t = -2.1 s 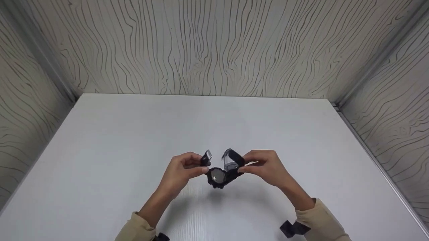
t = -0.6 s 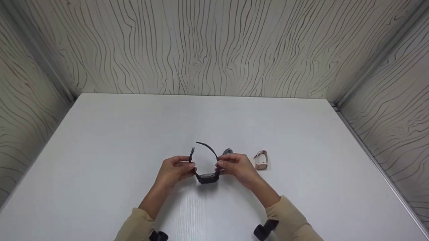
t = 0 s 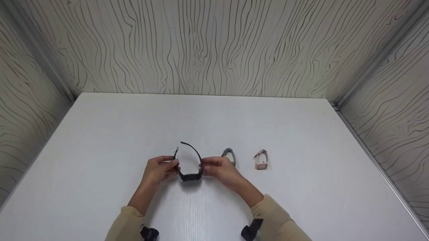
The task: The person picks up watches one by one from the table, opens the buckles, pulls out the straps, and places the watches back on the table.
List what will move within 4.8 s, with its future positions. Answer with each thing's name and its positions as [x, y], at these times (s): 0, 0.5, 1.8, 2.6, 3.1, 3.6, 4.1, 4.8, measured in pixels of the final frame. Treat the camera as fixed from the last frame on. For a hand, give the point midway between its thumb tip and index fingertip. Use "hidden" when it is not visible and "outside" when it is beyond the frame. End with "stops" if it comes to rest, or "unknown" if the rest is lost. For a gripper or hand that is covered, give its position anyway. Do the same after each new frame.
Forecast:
black sports watch: [190, 170] [182, 171] [177, 168] stops
left hand: [182, 166] [175, 167] [169, 160] [192, 152] [212, 158] [219, 167] [223, 168] [226, 169]
right hand: [208, 171] [202, 175] [217, 164] [246, 154] [246, 160] [245, 164] [244, 166] [243, 168]

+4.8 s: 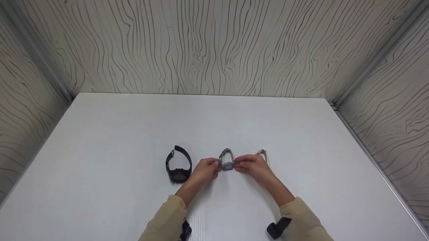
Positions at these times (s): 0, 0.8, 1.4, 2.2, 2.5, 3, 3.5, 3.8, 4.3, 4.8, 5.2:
blue-gray strap watch: [227, 161] [224, 164] [220, 161] [223, 163] [224, 166] [223, 170] stops
left hand: [225, 169] [223, 174] [222, 170] [224, 171] [224, 174] [228, 171] [229, 175] [232, 174] [231, 176] [230, 174] [228, 174]
right hand: [242, 168] [239, 171] [237, 167] [236, 165] [234, 169] [233, 174] [233, 171] [232, 172] [231, 176] [232, 174] [233, 173]

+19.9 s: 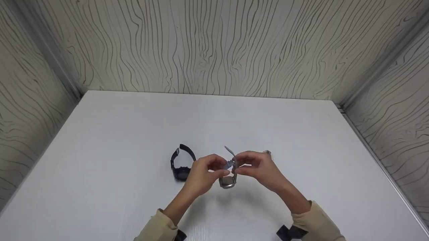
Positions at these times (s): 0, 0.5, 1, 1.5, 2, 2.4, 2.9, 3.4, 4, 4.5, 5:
left hand: [233, 173] [233, 173] [228, 166] [224, 166] [222, 165] [219, 165] [216, 166] [215, 165] [214, 165] [218, 161] [228, 161]
right hand: [238, 172] [237, 174] [241, 173] [243, 170] [240, 171] [239, 169] [237, 169] [238, 170] [240, 169] [249, 163] [265, 158]

